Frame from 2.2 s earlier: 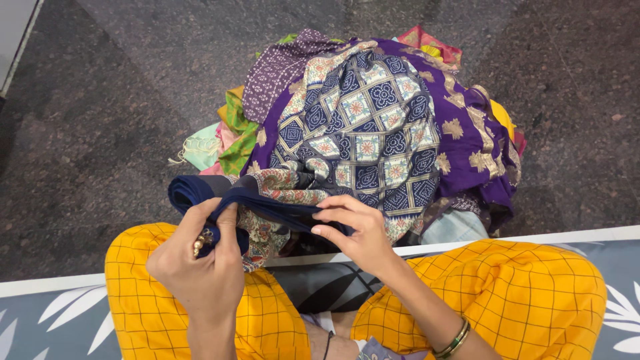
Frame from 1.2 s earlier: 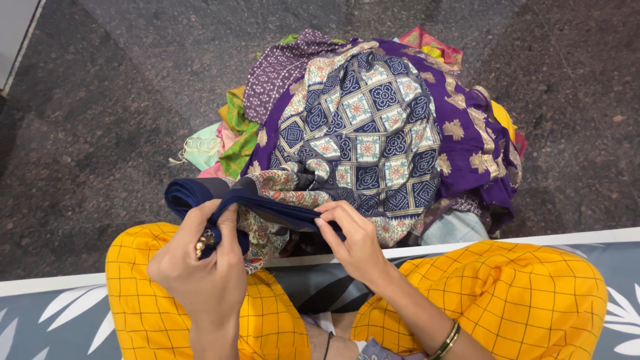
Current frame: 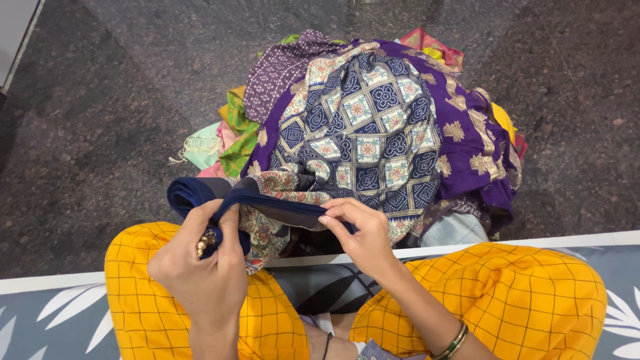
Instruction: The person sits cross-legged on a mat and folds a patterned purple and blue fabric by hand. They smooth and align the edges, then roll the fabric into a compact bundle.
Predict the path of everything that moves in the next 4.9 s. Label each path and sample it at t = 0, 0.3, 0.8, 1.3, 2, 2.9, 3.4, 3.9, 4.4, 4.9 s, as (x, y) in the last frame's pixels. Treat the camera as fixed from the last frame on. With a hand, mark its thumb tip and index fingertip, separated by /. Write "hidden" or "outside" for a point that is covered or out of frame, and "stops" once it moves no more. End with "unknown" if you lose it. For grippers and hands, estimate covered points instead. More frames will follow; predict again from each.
navy and cream patterned saree: (336, 163) (337, 163) (335, 159) (341, 156) (348, 154) (396, 131) (348, 153) stops
left hand: (230, 202)/(220, 200) (231, 203)/(220, 201) (226, 203)/(216, 202) (294, 212)/(288, 187) (313, 216)/(303, 216) (200, 204)/(192, 204) (279, 211)/(272, 208) (268, 205)/(261, 204) stops
right hand: (325, 219)/(327, 215) (327, 214)/(333, 212) (371, 201)/(371, 204) (339, 216)/(338, 209) (333, 217)/(346, 196) (477, 153)/(477, 126) (367, 196)/(364, 192) (331, 225)/(333, 214) (326, 229)/(325, 203) (330, 220)/(329, 201)

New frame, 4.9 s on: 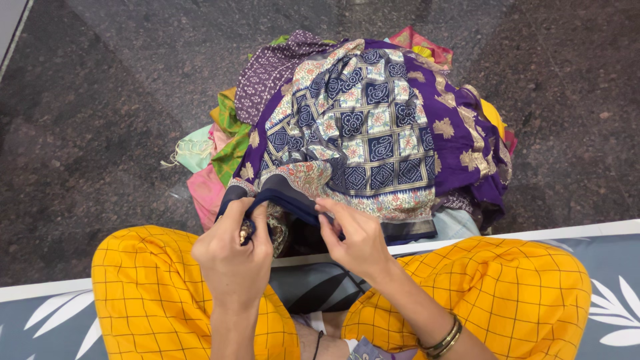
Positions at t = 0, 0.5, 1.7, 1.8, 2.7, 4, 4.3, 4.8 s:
left hand: (260, 205)/(254, 202) (242, 199)/(235, 200) (237, 196)/(231, 200) (237, 196)/(229, 200) (233, 197)/(227, 202) (227, 197)/(220, 201) (229, 197)/(219, 200) (224, 199)/(216, 202)
right hand: (323, 219)/(320, 200) (346, 201)/(344, 200) (332, 207)/(341, 207) (335, 204)/(343, 204) (313, 226)/(312, 216) (326, 211)/(333, 208) (324, 220)/(322, 211) (320, 213)/(325, 210)

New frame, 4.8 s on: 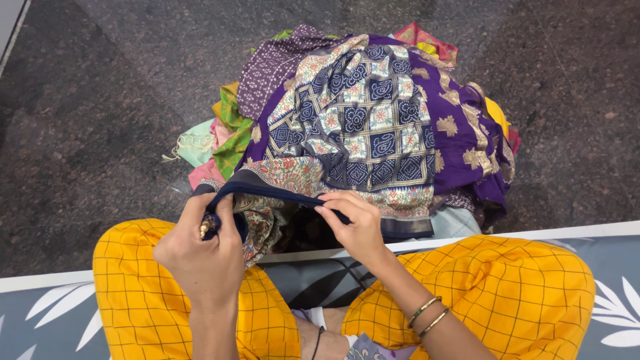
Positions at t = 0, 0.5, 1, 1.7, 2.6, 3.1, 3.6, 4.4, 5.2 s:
navy and cream patterned saree: (336, 150) (335, 147) (337, 158) (338, 149) (379, 122) (330, 152) (323, 147) stops
left hand: (225, 194)/(217, 197) (229, 193)/(220, 194) (246, 193)/(240, 191) (322, 223)/(316, 221) (241, 193)/(232, 187) (258, 195)/(252, 197) (259, 192)/(251, 195) (260, 192)/(254, 194) (252, 192)/(246, 191)
right hand: (321, 209)/(327, 206) (346, 183)/(345, 178) (378, 200)/(385, 204) (334, 231)/(336, 211) (441, 189)/(430, 169) (352, 208)/(355, 200) (312, 222)/(311, 210) (311, 219)/(307, 207) (308, 224)/(305, 203)

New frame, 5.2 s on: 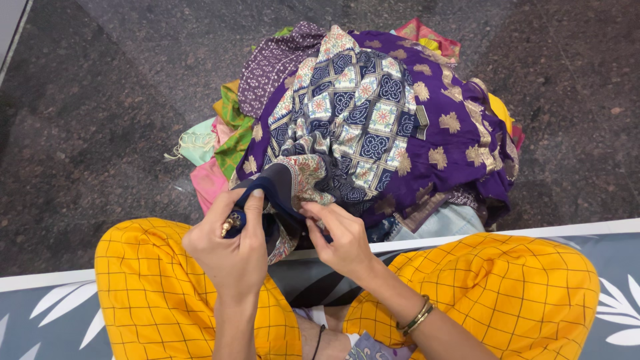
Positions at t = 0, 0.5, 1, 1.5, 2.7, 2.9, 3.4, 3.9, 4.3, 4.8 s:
left hand: (253, 190)/(247, 190) (251, 191)/(247, 189) (253, 191)/(246, 190) (251, 189)/(245, 189) (241, 188)/(238, 189) (250, 188)/(247, 188) (251, 189)/(245, 191) (246, 188)/(240, 187) (235, 188)/(230, 188) (228, 191)/(224, 187)
right hand: (309, 222)/(306, 201) (318, 214)/(316, 211) (303, 224)/(311, 211) (305, 221)/(306, 213) (296, 232)/(304, 214) (297, 228)/(300, 216) (297, 231)/(301, 216) (305, 224)/(307, 220) (314, 214)/(321, 213) (315, 215)/(323, 213)

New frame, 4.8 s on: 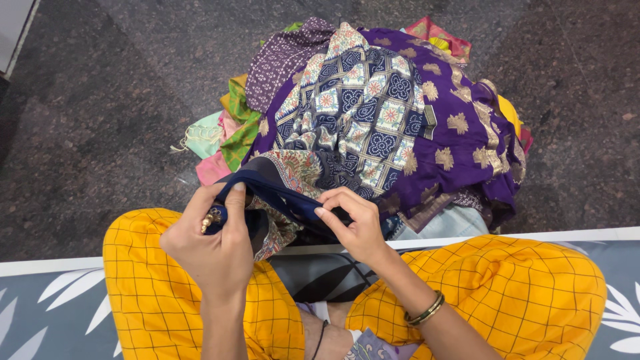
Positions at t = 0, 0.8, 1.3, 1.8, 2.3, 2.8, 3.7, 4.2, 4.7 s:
left hand: (234, 184)/(230, 180) (242, 184)/(237, 181) (244, 183)/(239, 183) (227, 183)/(220, 184) (248, 184)/(242, 184) (266, 187)/(259, 176) (261, 188)/(254, 184) (238, 183)/(236, 183) (271, 182)/(270, 186)
right hand: (319, 211)/(327, 210) (324, 205)/(323, 195) (300, 228)/(310, 218) (320, 209)/(325, 207) (340, 184)/(341, 180) (367, 189)/(367, 187) (385, 189)/(381, 174) (341, 214)/(351, 204) (322, 224)/(325, 207)

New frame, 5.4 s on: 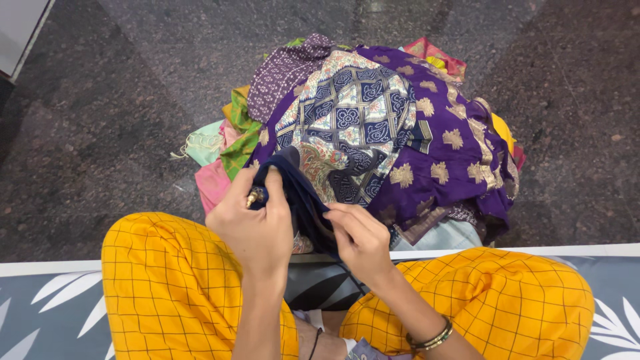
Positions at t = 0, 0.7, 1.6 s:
right hand: (334, 219)/(334, 214) (330, 211)/(335, 210) (317, 216)/(322, 213)

